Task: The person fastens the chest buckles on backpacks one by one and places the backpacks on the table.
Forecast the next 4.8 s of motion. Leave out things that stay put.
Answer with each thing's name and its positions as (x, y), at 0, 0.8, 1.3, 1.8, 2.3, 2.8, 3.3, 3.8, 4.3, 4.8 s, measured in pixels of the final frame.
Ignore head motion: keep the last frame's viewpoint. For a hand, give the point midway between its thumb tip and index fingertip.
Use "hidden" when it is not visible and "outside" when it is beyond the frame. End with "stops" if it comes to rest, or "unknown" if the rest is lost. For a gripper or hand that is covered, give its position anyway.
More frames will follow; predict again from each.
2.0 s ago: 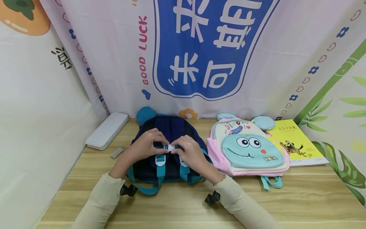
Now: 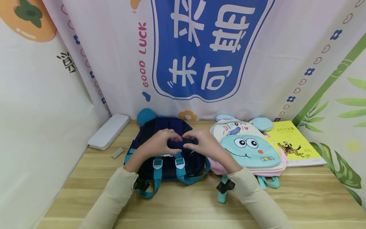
pink cartoon backpack: (245, 148) (245, 148) (246, 148) (246, 147) (245, 148) (246, 148) (248, 145) (253, 139) (258, 135) (258, 132)
left hand: (176, 146) (212, 148) (218, 157) (217, 159) (217, 160) (217, 160) (218, 159) (222, 161) (229, 163) (238, 162)
right hand: (178, 141) (244, 138) (262, 148) (268, 154) (268, 153) (268, 155) (273, 145) (277, 128) (272, 117) (259, 110)

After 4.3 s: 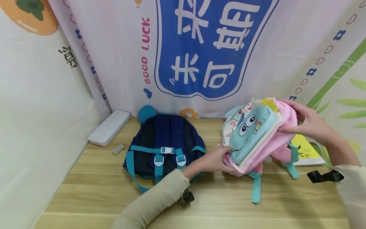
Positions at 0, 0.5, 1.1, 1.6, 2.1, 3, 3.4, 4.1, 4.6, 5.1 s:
pink cartoon backpack: (259, 134) (259, 131) (255, 131) (249, 131) (246, 131) (239, 132) (234, 133) (234, 135) (235, 138) (235, 141)
left hand: (230, 161) (239, 160) (228, 151) (234, 112) (237, 106) (224, 112) (214, 112) (207, 116) (206, 123) (202, 133)
right hand: (274, 116) (261, 108) (252, 109) (242, 109) (238, 108) (243, 117) (244, 124) (238, 137) (241, 145) (242, 148)

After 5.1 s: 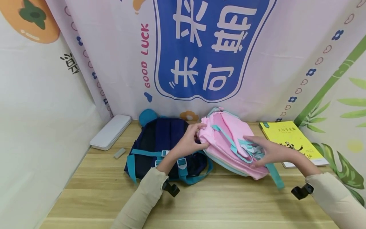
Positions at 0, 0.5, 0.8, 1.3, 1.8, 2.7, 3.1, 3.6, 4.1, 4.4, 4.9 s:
pink cartoon backpack: (236, 143) (237, 145) (238, 146) (241, 147) stops
left hand: (202, 135) (204, 142) (206, 145) (207, 150) (209, 155) (215, 159) (212, 159) (223, 148) (244, 154) (250, 155) (251, 155)
right hand: (243, 150) (244, 152) (245, 153) (248, 154) (249, 156) (252, 158) stops

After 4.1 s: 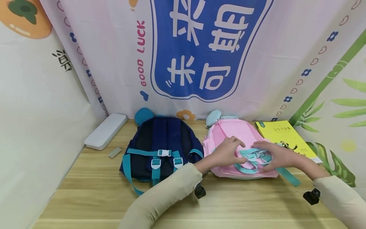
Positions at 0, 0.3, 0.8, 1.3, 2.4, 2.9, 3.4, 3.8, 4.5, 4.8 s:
left hand: (240, 153) (246, 155) (247, 154) (245, 155) (248, 159) (247, 159) (245, 157) (244, 157) stops

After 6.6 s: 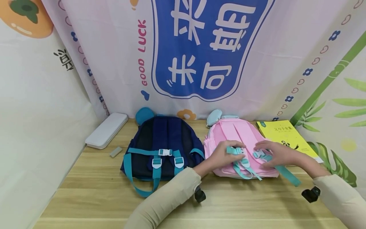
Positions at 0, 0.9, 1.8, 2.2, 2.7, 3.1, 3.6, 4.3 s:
right hand: (251, 158) (247, 155) (244, 157) (246, 152) stops

